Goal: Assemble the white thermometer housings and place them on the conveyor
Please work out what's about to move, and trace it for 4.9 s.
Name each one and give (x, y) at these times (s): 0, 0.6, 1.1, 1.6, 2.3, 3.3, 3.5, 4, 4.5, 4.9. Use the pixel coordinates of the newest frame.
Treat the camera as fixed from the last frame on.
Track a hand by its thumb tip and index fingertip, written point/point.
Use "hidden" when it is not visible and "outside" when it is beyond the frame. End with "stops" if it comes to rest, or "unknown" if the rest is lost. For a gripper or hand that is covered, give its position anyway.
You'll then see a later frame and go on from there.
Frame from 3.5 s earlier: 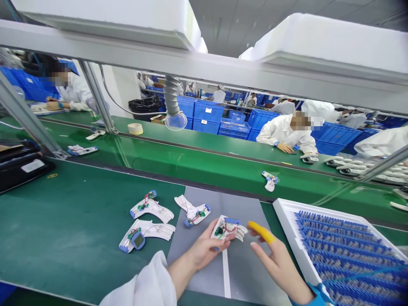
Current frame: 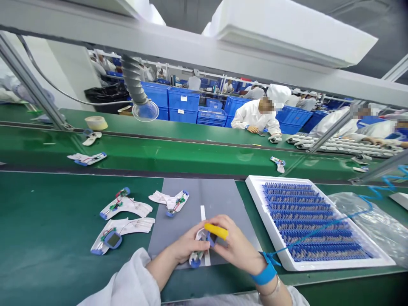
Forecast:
white thermometer housing: (201, 245) (202, 219) (204, 222) (203, 222) (203, 223) (200, 224) (199, 222) (202, 227) (201, 228) (202, 231)
left hand: (211, 245)/(214, 227) (208, 237)/(208, 213) (209, 239)/(210, 217) (209, 236)/(208, 215) (209, 238)/(208, 219) (197, 213)/(199, 213) (198, 215)/(199, 213) (204, 235)/(201, 211) (208, 231)/(202, 209) (209, 234)/(204, 211)
right hand: (218, 242)/(205, 228) (209, 224)/(210, 227) (213, 228)/(210, 229) (214, 221)/(211, 221) (208, 230)/(206, 231) (272, 209)/(272, 209) (275, 207)/(274, 208) (211, 226)/(209, 231) (210, 224)/(209, 229) (210, 225)/(210, 231)

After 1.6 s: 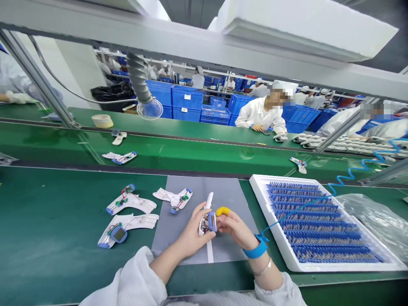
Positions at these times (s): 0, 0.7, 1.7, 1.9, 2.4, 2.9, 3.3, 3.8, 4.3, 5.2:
white thermometer housing: (207, 219) (213, 218) (213, 220) (213, 219) (213, 224) (209, 222) (208, 223) (206, 217) (201, 211) (192, 214)
small blue plastic trigger: hidden hidden hidden hidden (215, 233) (214, 231) (215, 232) (214, 228) (210, 217) hidden
left hand: (213, 234)/(211, 212) (213, 235)/(211, 217) (200, 210)/(202, 211) (201, 213)/(202, 210) (207, 232)/(204, 208) (211, 228)/(206, 206) (213, 232)/(207, 208) (211, 227)/(205, 208) (206, 218)/(200, 205) (204, 218)/(198, 206)
right hand: (218, 219)/(214, 219) (211, 227)/(210, 229) (276, 208)/(276, 209) (279, 206)/(279, 207) (215, 224)/(212, 229) (214, 221)/(212, 226) (214, 223)/(214, 229) (213, 218)/(213, 220) (209, 224)/(206, 209) (206, 222)/(207, 215)

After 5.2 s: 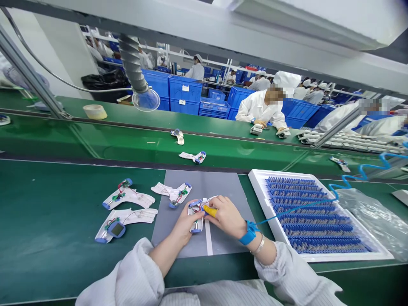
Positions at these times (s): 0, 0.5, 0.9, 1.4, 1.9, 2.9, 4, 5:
white thermometer housing: (197, 213) (195, 218) (206, 230) (206, 223) (191, 140) stops
white thermometer housing: (193, 157) (193, 157) (193, 157) (193, 157) (226, 158) (201, 241) (206, 213) (201, 209)
left hand: (205, 212)/(198, 201) (207, 215)/(199, 202) (209, 220)/(203, 204) (205, 213)/(195, 201) (205, 204)/(201, 202) (204, 231)/(211, 214) (214, 230)/(209, 210) (214, 232)/(203, 197)
right hand: (206, 216)/(207, 210) (208, 224)/(207, 218) (211, 226)/(211, 224) (222, 200)/(217, 193) (208, 162)/(209, 160) (214, 222)/(203, 209) (212, 220)/(211, 220) (211, 215)/(209, 215)

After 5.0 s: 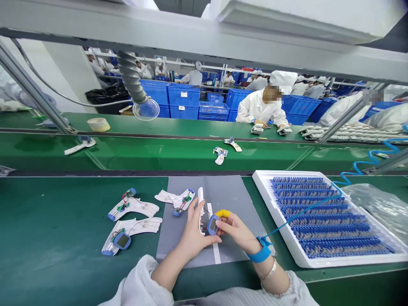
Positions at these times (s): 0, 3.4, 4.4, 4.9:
white thermometer housing: (204, 217) (214, 205) stops
white thermometer housing: (81, 145) (247, 205) (221, 281) (231, 244)
left hand: (220, 239)/(206, 203) (218, 211)/(229, 207) (225, 262)/(228, 243) (232, 265)/(226, 231)
right hand: (215, 221)/(213, 222) (257, 206)/(242, 195) (229, 259)/(217, 253) (232, 246)/(230, 245)

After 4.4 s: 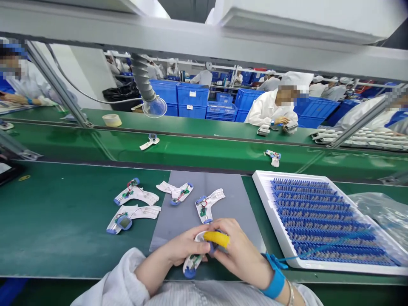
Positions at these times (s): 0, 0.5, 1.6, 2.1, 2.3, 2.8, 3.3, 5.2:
white thermometer housing: (198, 251) (208, 228) (212, 226) (210, 225) (210, 224) (208, 226) (207, 228) (206, 208)
white thermometer housing: (150, 142) (150, 142) (150, 142) (150, 142) (150, 142) (150, 142) (150, 142) (193, 158)
left hand: (211, 245)/(217, 233) (219, 252)/(217, 222) (221, 250)/(219, 222) (216, 244)/(216, 221) (213, 242)/(215, 221) (216, 245)/(215, 222) (222, 258)/(210, 223) (196, 203)/(205, 204)
right hand: (217, 246)/(205, 239) (219, 234)/(219, 234) (221, 233)/(221, 232) (221, 234)/(218, 235) (223, 236)/(221, 240) (223, 235)/(222, 238) (217, 235)/(211, 234) (209, 171)/(204, 169)

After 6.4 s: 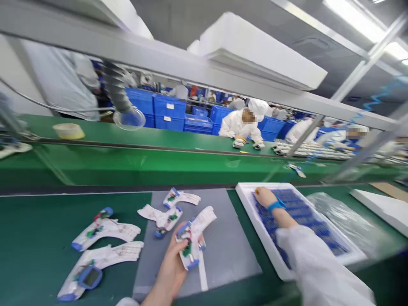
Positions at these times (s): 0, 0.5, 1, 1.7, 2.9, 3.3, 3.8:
white thermometer housing: (195, 229) (200, 227) (204, 224) (200, 224) (200, 220) (195, 234) (202, 230)
white thermometer housing: (192, 241) (195, 238) (199, 235) (195, 238) (197, 233) (197, 230) (210, 179)
small blue plastic trigger: hidden hidden (208, 242) (202, 246) (201, 235) hidden hidden

